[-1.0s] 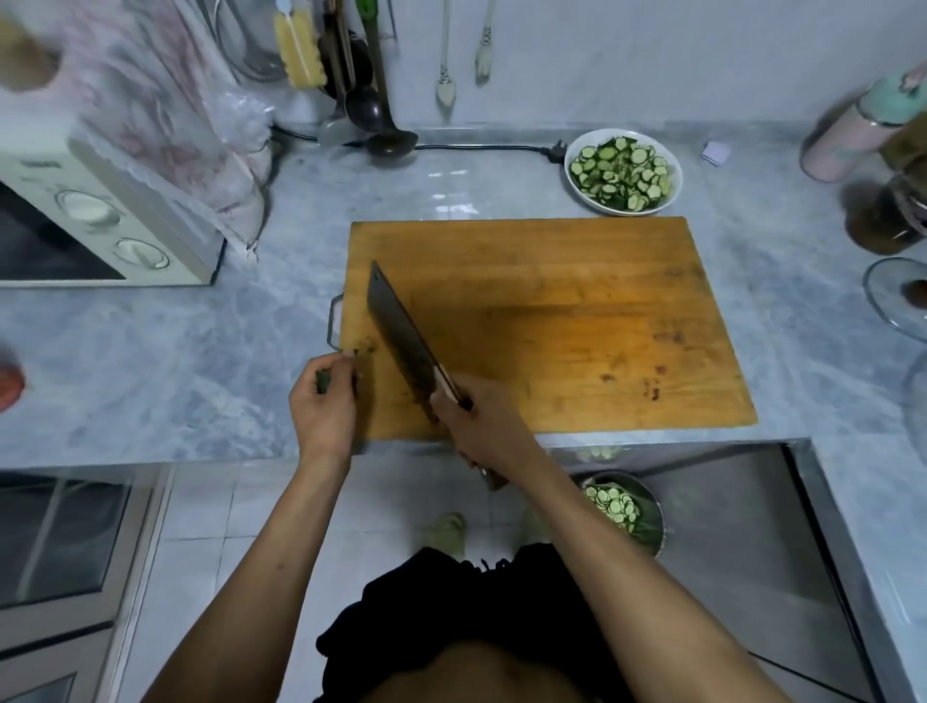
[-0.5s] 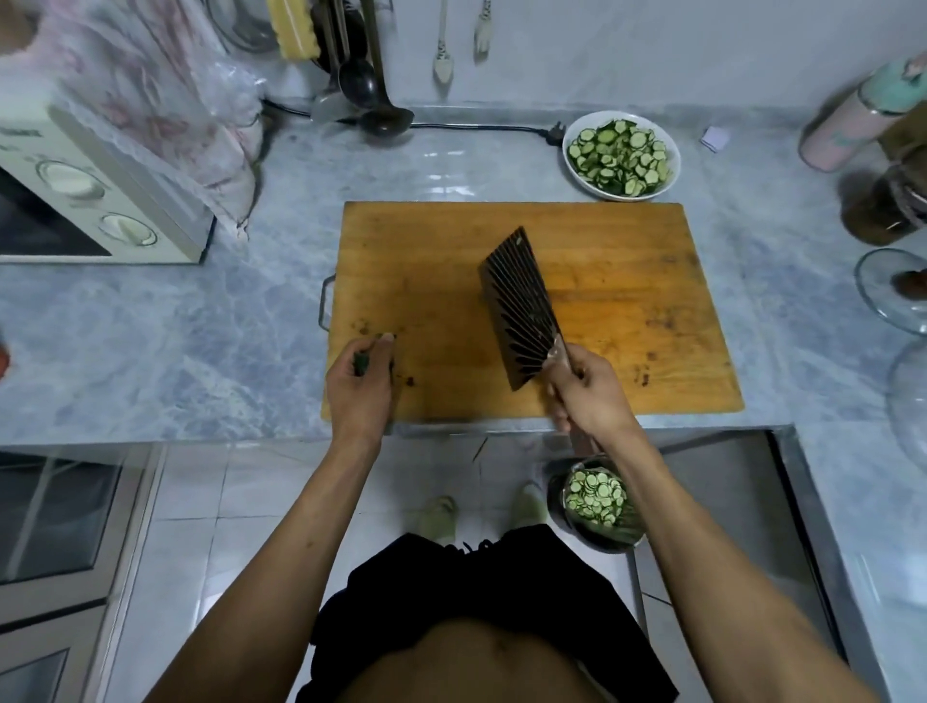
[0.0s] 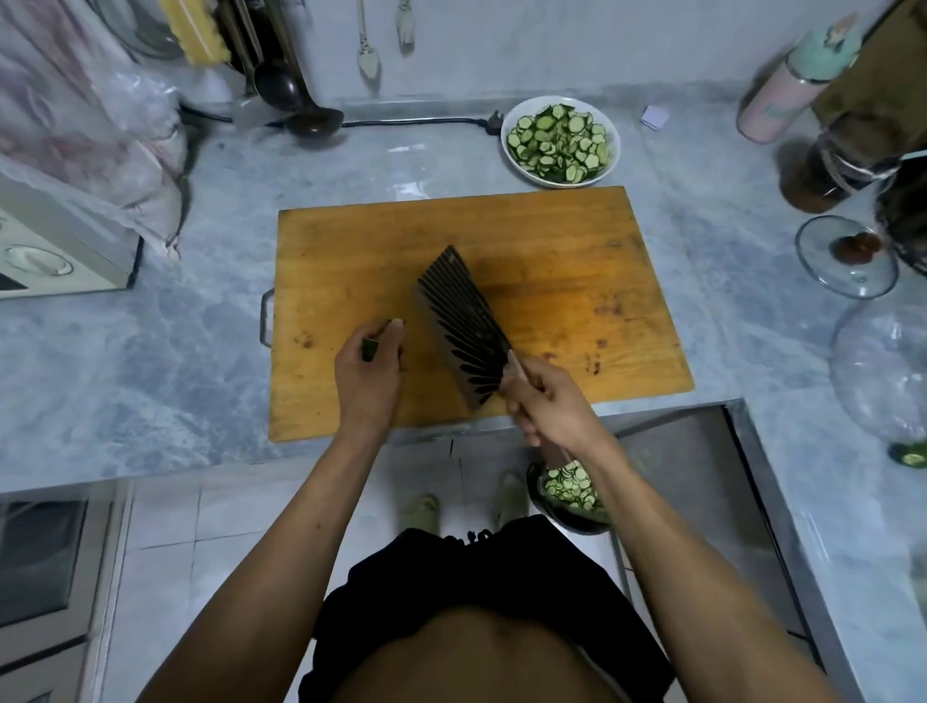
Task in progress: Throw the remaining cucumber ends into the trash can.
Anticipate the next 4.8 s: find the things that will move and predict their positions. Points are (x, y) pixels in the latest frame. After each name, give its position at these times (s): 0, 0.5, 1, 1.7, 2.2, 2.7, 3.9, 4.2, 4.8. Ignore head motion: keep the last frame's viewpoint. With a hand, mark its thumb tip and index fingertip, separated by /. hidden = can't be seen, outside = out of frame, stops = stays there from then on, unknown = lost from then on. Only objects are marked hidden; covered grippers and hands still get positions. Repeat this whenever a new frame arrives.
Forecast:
cleaver with black striped blade: (475, 339) (619, 342) (609, 346) (564, 347) (604, 462) (666, 577) (654, 522) (677, 561) (705, 519)
dark green cucumber ends: (371, 346) (435, 335) (477, 322) (544, 322) (595, 428) (643, 534) hidden hidden hidden
left hand: (394, 321)/(404, 332) (457, 323)/(451, 330) (500, 312)/(480, 295) (524, 299)/(536, 295) (575, 400)/(600, 395) (660, 529)/(655, 511) (586, 507)/(593, 490) (600, 512)/(614, 506) (583, 539)/(592, 524)
right hand: (505, 379)/(509, 392) (634, 373)/(624, 389) (628, 375)/(616, 400) (585, 380)/(587, 414) (624, 511)/(617, 545) (674, 612)/(670, 645) (663, 544)/(656, 566) (685, 593)/(679, 614) (725, 570)/(721, 598)

